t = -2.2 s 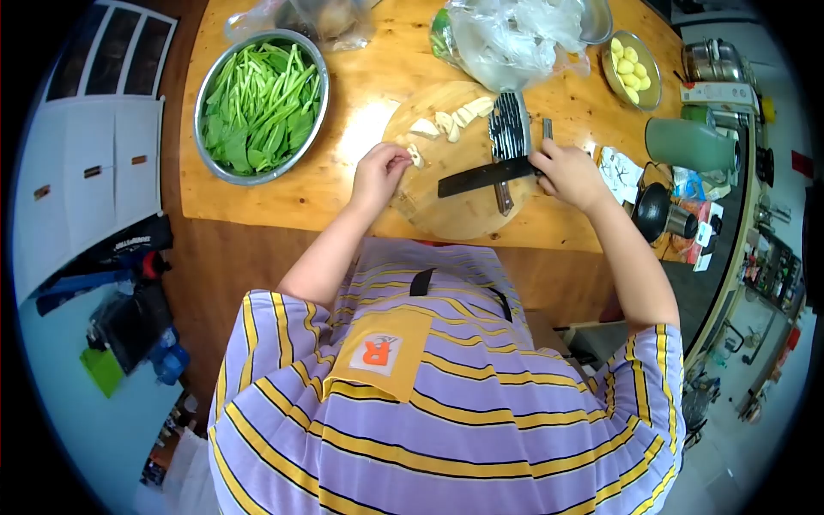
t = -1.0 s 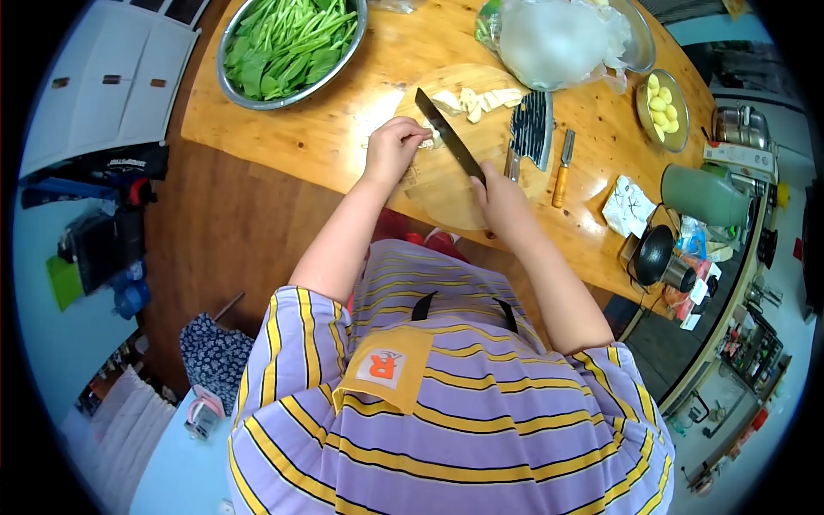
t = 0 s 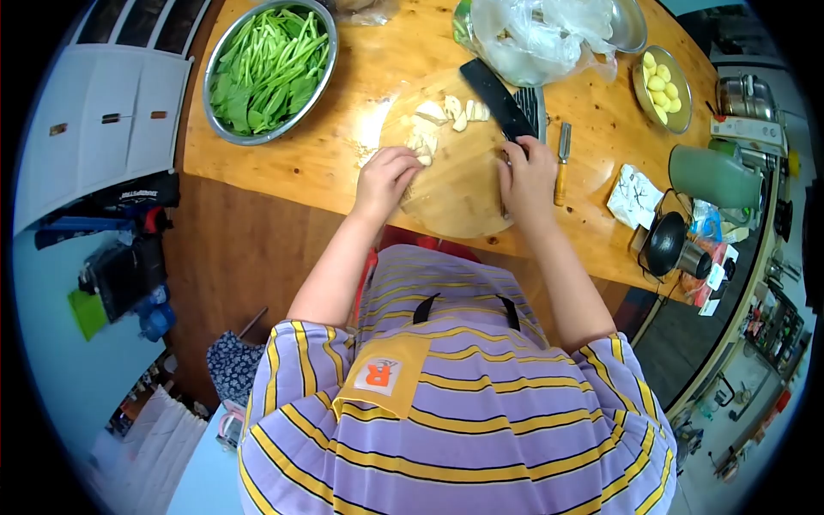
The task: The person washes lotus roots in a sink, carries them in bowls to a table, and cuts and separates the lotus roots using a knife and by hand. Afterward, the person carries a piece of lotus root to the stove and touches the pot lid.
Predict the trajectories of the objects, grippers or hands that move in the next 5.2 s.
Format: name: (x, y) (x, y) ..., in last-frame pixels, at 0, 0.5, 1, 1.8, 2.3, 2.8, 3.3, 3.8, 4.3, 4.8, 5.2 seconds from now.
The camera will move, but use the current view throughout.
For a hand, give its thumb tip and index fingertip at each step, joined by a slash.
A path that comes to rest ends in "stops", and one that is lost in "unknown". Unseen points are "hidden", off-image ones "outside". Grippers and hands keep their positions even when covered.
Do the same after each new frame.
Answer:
small lotus root piece: (422, 160) (443, 180) (449, 204) (465, 175) (438, 129) (397, 81) (364, 45) hidden hidden hidden hidden
large lotus root chunk: (431, 112) (431, 112) (431, 112) (431, 112) (431, 112) (431, 112) (431, 112) (432, 112) (472, 159) (491, 220) (462, 152)
left hand: (418, 168)/(414, 164) (448, 211)/(390, 184) (433, 222)/(404, 179) (407, 164)/(385, 144) (395, 119)/(397, 114) (370, 96)/(381, 88) (360, 113)/(368, 110) (427, 118)/(427, 92) (494, 193)/(462, 143) (462, 324)/(475, 180) (467, 142)/(473, 138)
right hand: (504, 162)/(505, 143) (467, 198)/(473, 170) (462, 212)/(452, 174) (463, 163)/(450, 154) (443, 132)/(435, 119) (379, 78)/(371, 75) (367, 45)/(368, 41) (484, 126)/(479, 123) (487, 151)/(470, 115) (518, 234)/(500, 174) (484, 142)/(464, 121)

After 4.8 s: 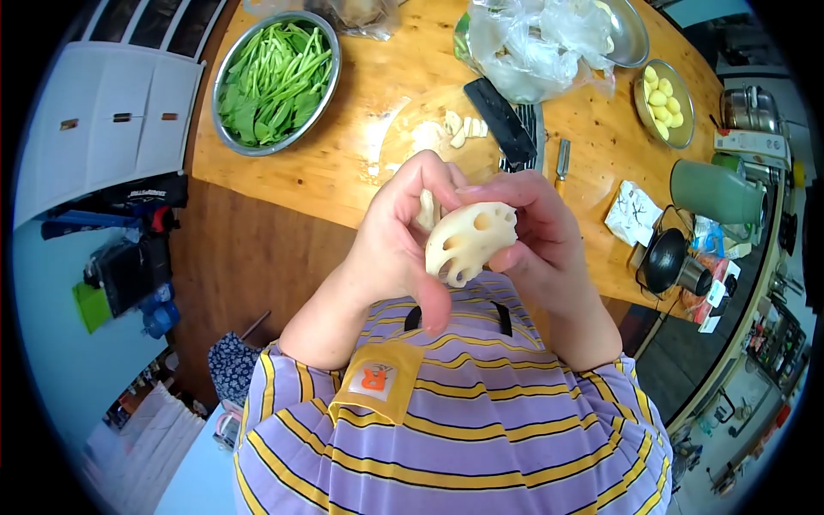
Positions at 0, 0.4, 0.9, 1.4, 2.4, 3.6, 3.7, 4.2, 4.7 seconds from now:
black kitchen knife: (503, 125) (503, 125) (507, 128) (513, 131) (538, 108) (446, 189) (445, 190) (444, 186) (431, 177)
large lotus root chunk: (470, 241) (452, 172) (439, 157) (419, 161) (430, 189) (426, 176) (425, 175) (424, 172) (419, 170)
left hand: (431, 337)/(452, 203) (452, 164)/(460, 159) (422, 146)/(425, 144) (409, 158)/(405, 160) (426, 182)/(421, 182) (414, 171)/(410, 177) (413, 172)/(409, 177) (422, 186)/(411, 176) (420, 185)/(416, 183)
right hand: (485, 257)/(471, 200) (468, 164)/(451, 144) (508, 194)/(524, 158) (506, 202)/(514, 164) (577, 136)/(573, 125) (483, 224)/(488, 219) (482, 224)/(487, 219) (481, 219)/(489, 216) (484, 207)/(481, 201)

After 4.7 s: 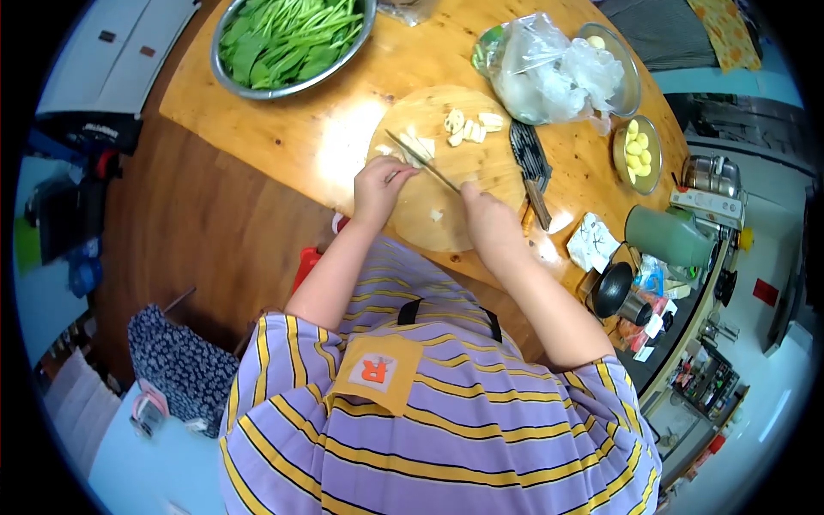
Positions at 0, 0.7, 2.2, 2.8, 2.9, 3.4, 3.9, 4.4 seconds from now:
black kitchen knife: (429, 166) hidden (527, 159) stops
large lotus root chunk: (411, 158) hidden (643, 196) (700, 237) (654, 213) (446, 135) (590, 193) (663, 449)
left hand: (413, 172)/(410, 169) (495, 136)/(492, 131) (626, 212)/(663, 172) (680, 261)/(718, 223) (645, 221)/(674, 178) (386, 102)/(390, 107) (590, 159)/(586, 165) (682, 445)/(669, 433)
right hand: (475, 207)/(473, 200) (480, 199)/(484, 197) (653, 233)/(660, 195) (722, 230)/(714, 203) (685, 196)/(671, 176) (458, 155)/(461, 143) (593, 216)/(598, 190) (656, 456)/(666, 445)

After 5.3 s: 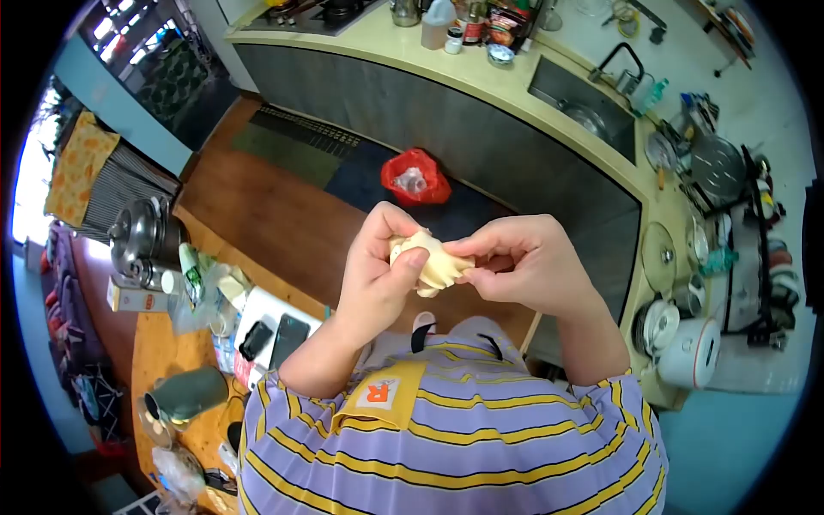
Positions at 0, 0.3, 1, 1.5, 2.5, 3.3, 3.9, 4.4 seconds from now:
large lotus root chunk: (435, 263) (404, 96) (206, 43) (194, 22) (209, 9) (217, 2) (202, 7) (209, 2)
off-white cloth: hidden hidden hidden (232, 24) (232, 24) (232, 24) (227, 27) outside
silver stove knob: hidden hidden (281, 18) (281, 18) (281, 18) (274, 11) (260, 1) (260, 1)
left hand: (423, 249)/(414, 235) (413, 94)/(392, 89) (205, 39)/(201, 45) (194, 21)/(190, 24) (207, 8)/(211, 8) (216, 1)/(216, 2) (201, 7)/(202, 7) (207, 0)/(210, 1)
right hand: (467, 276)/(449, 252) (437, 103)/(420, 91) (223, 36)/(213, 38) (201, 15)/(199, 19) outside (271, 10)/(276, 7) (226, 21)/(225, 19) outside

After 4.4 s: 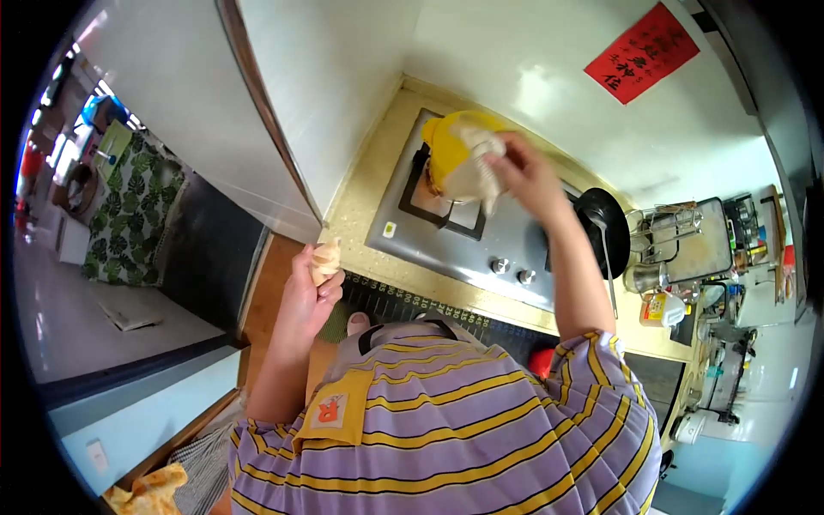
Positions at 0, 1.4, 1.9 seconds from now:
large lotus root chunk: (326, 260) (365, 246) (371, 247)
yellow pot lid: (461, 142) (479, 155) (480, 156)
off-white cloth: (478, 165) (474, 138) (474, 140)
left hand: (307, 244)/(328, 254) (347, 231)/(367, 240) (355, 232)/(371, 246)
right hand: (486, 159)/(486, 151) (486, 155)/(478, 129) (488, 156)/(482, 131)

